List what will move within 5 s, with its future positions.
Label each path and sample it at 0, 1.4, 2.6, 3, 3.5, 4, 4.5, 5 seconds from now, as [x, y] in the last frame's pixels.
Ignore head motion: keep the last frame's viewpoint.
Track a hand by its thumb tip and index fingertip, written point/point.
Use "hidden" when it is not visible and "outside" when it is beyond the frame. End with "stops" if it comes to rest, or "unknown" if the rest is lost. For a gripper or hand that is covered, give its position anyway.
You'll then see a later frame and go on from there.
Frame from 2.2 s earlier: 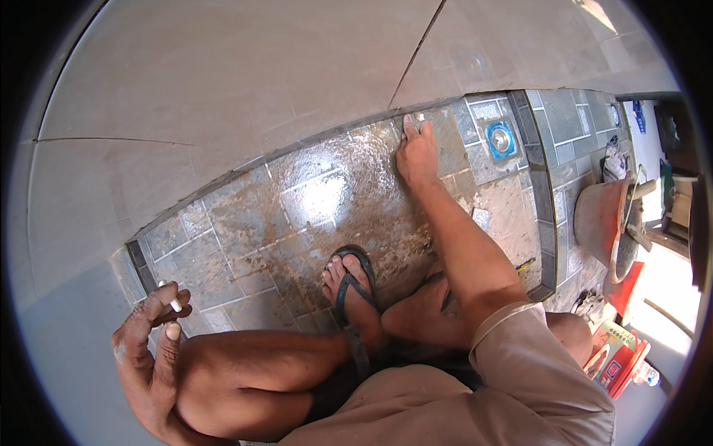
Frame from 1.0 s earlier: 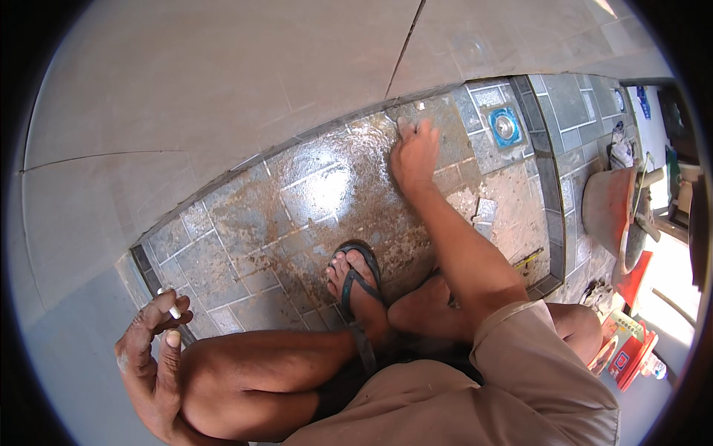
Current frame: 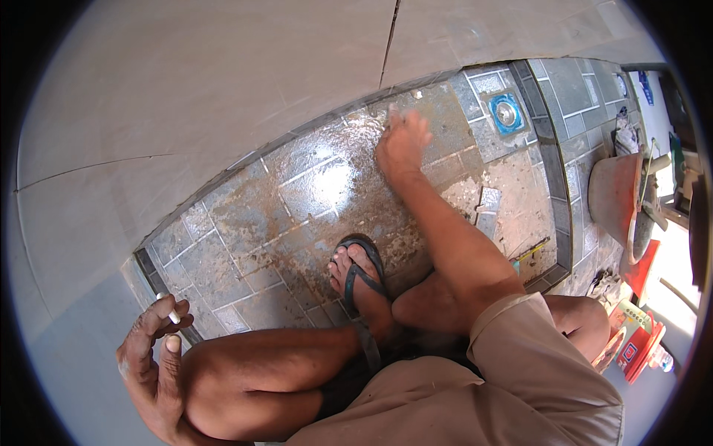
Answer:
right hand: [389, 129]/[384, 111] [403, 123]/[402, 103] [372, 137]/[361, 117] [380, 133]/[374, 111] [378, 136]/[361, 117] [396, 123]/[378, 110] [363, 129]/[362, 108] [349, 144]/[338, 126]

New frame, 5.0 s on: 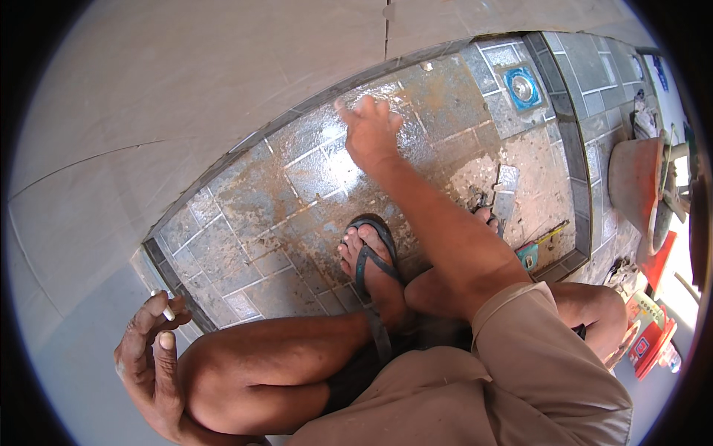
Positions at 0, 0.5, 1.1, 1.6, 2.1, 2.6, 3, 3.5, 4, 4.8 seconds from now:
white cigarette: [165, 309] [171, 322] hidden hidden hidden hidden hidden hidden outside [153, 375]
left hand: [168, 335]/[161, 297] [167, 347]/[157, 303] [186, 318]/[173, 256] [241, 135]/[225, 81] [146, 86]/[139, 63] [158, 101]/[156, 86] [146, 132]/[140, 116] [181, 140]/[155, 93] outside/[142, 440] [163, 394]/[144, 367]
right hand: [357, 121]/[345, 102] [380, 132]/[383, 135] [636, 342]/[639, 341] [655, 301]/[656, 300] [649, 245]/[652, 242] [648, 244]/[648, 243] [646, 242]/[646, 242] [676, 259]/[674, 256] [529, 166]/[523, 153] [416, 100]/[416, 79]

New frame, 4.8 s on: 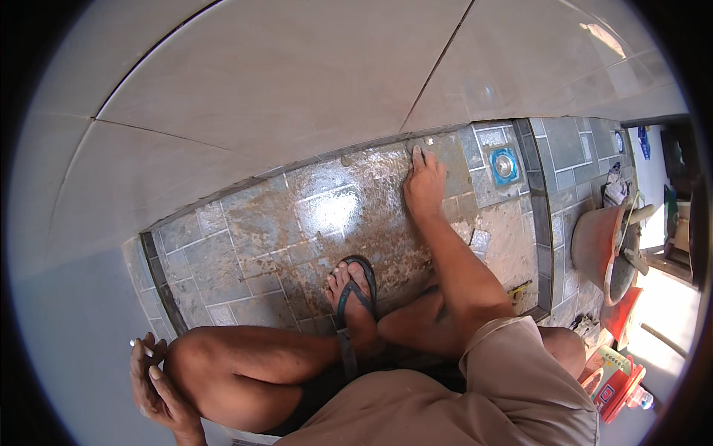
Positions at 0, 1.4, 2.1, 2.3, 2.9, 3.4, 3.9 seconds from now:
right hand: [415, 167]/[417, 149] [408, 157]/[410, 145] [396, 161]/[394, 150] [399, 166]/[396, 154] [395, 163]/[398, 148] [379, 170]/[381, 151] [385, 171]/[388, 150]

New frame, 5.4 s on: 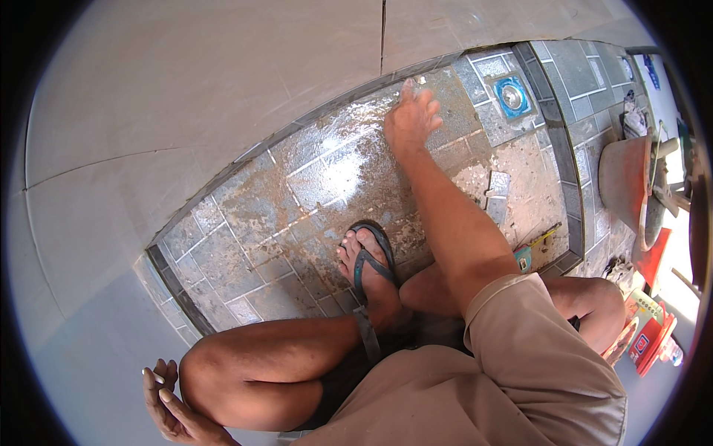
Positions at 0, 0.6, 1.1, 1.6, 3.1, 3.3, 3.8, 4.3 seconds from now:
right hand: [401, 108]/[408, 82] [444, 92]/[443, 78] [446, 90]/[436, 77] [444, 89]/[435, 76] [341, 139]/[338, 114] [341, 142]/[331, 123] [409, 105]/[406, 88] [402, 111]/[400, 89]

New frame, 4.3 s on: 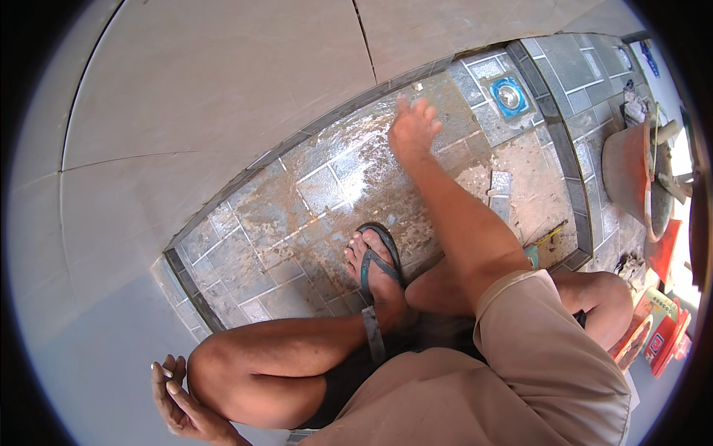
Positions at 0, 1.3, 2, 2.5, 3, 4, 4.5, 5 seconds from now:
white cigarette: [165, 371] [164, 371] [142, 405] outside outside [172, 389] stops
left hand: [167, 383]/[154, 363] [168, 384]/[152, 363] [157, 421]/[132, 394] outside outside [181, 399]/[165, 380] stops
right hand: [403, 118]/[401, 97] [428, 81]/[435, 72] [590, 205]/[589, 208] [550, 185]/[554, 181] [528, 197]/[530, 180] [280, 179]/[299, 141] [266, 184]/[289, 149] [246, 201]/[260, 166]

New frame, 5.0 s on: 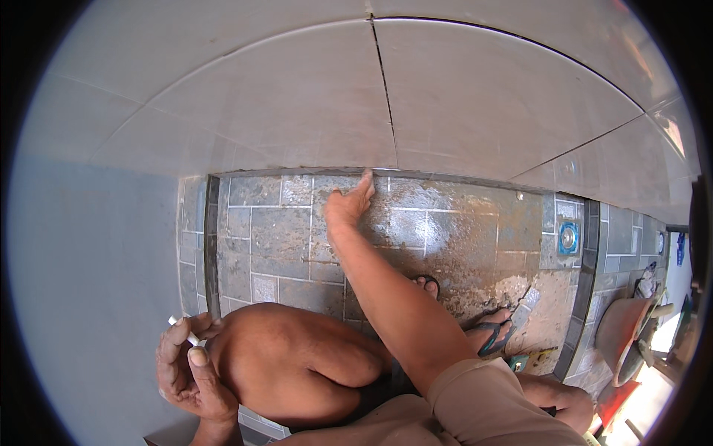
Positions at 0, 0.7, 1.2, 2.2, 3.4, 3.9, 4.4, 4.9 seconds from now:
white cigarette: [186, 333] [193, 317] [212, 391] [548, 295] [614, 366] [616, 362] [631, 394] [630, 390]
left hand: [195, 350]/[181, 316] [200, 321]/[194, 278] [242, 416]/[224, 367] [524, 328]/[536, 271] [582, 381]/[615, 344] [588, 390]/[617, 372] [599, 425]/[620, 405] [605, 423]/[625, 396]
right hand: [334, 190]/[367, 170] [595, 303]/[591, 305] [619, 374]/[626, 367] [564, 342]/[565, 341] [549, 342]/[551, 337] stops

